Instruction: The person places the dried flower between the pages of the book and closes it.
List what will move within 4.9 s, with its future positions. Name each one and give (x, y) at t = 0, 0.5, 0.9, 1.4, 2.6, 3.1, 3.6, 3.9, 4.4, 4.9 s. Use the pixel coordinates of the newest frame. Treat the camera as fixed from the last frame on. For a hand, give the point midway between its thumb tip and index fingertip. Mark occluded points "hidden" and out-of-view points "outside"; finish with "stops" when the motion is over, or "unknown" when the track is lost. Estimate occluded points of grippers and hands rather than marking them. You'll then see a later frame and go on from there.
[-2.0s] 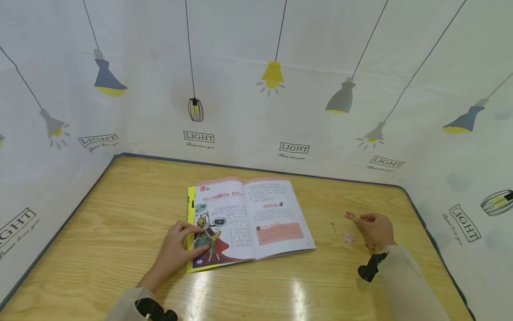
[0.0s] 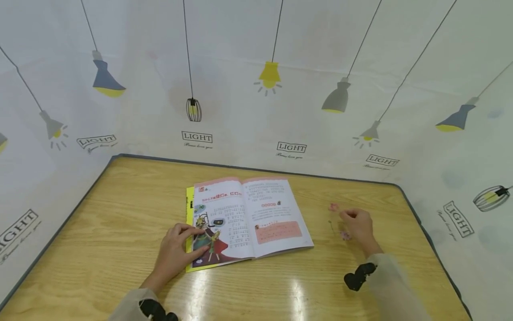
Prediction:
red dried flower sprig: (334, 209) (312, 206) (293, 205) (272, 204) (251, 211) stops
right hand: (338, 210) (318, 209) (300, 207) (278, 206) (259, 212) (260, 212) (277, 212) (291, 214) (297, 215) (298, 213)

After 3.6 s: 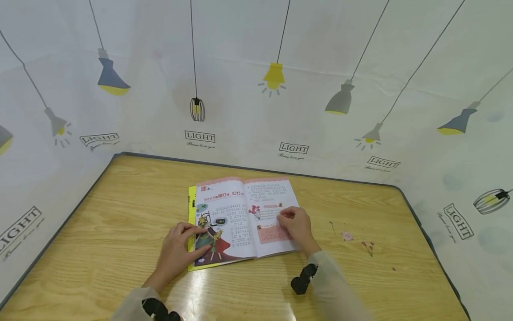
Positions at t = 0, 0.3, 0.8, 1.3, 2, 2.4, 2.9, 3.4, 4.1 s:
left hand: (212, 235) (213, 234) (212, 235) (212, 235) (212, 235) (214, 234) (215, 213) (239, 178) (234, 177)
right hand: (279, 212) (293, 214) (299, 216) (299, 214) (301, 213) (301, 204) (292, 195) (265, 193) (235, 199)

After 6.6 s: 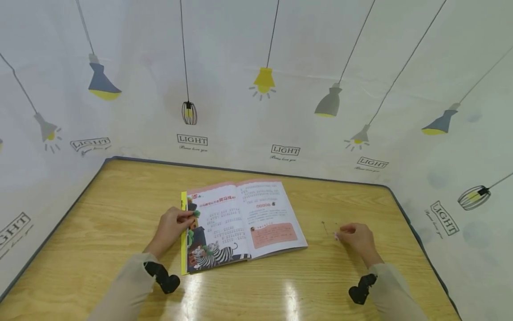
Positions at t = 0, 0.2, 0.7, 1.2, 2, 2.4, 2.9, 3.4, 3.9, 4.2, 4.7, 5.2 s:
pale pink dried blossom: (337, 235) (336, 236) (336, 235) (326, 225) (272, 215) (252, 218) (248, 220) stops
right hand: (336, 228) (337, 229) (336, 232) (326, 221) (274, 211) (256, 214) (251, 216) (250, 215) (267, 215) (281, 217) (292, 219) (292, 219)

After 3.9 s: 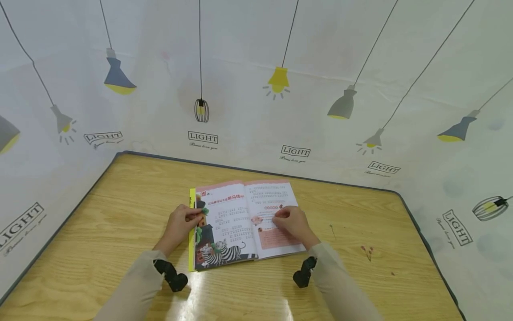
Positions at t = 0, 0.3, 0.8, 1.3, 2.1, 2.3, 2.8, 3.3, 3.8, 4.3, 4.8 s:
left hand: (206, 211) (207, 211) (207, 211) (206, 211) (206, 211) (206, 211) (206, 211) (206, 211) (207, 211) (208, 209) (216, 190)
right hand: (274, 216) (289, 219) (299, 221) (300, 221) (301, 219) (302, 219) (303, 217) (303, 217) (304, 213) (301, 203) (281, 196)

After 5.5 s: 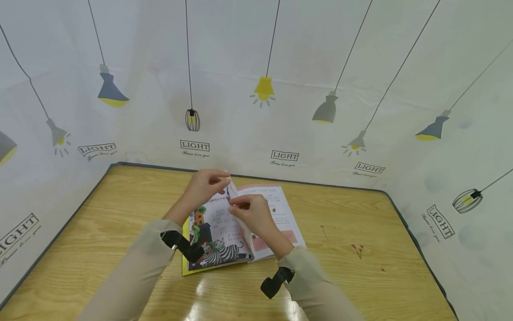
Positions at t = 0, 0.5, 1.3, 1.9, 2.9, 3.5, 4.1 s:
left hand: (232, 177) (216, 188) (201, 203) (200, 214) stops
right hand: (231, 204) (216, 211) (272, 209) (312, 215) (322, 227) stops

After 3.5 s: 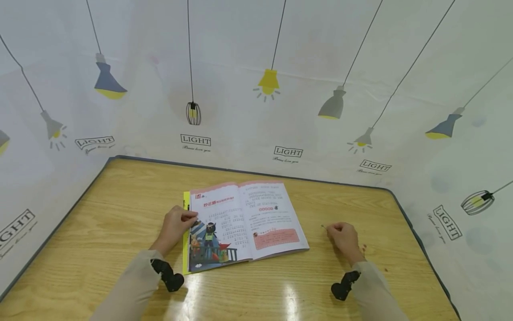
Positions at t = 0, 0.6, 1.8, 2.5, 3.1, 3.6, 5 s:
thin dried stem with tiny bud: (324, 226) (323, 229) (322, 229) (322, 227) (320, 228) (319, 221) (249, 212)
right hand: (326, 225) (324, 227) (324, 230) (325, 225) (321, 228) (320, 220) (255, 212)

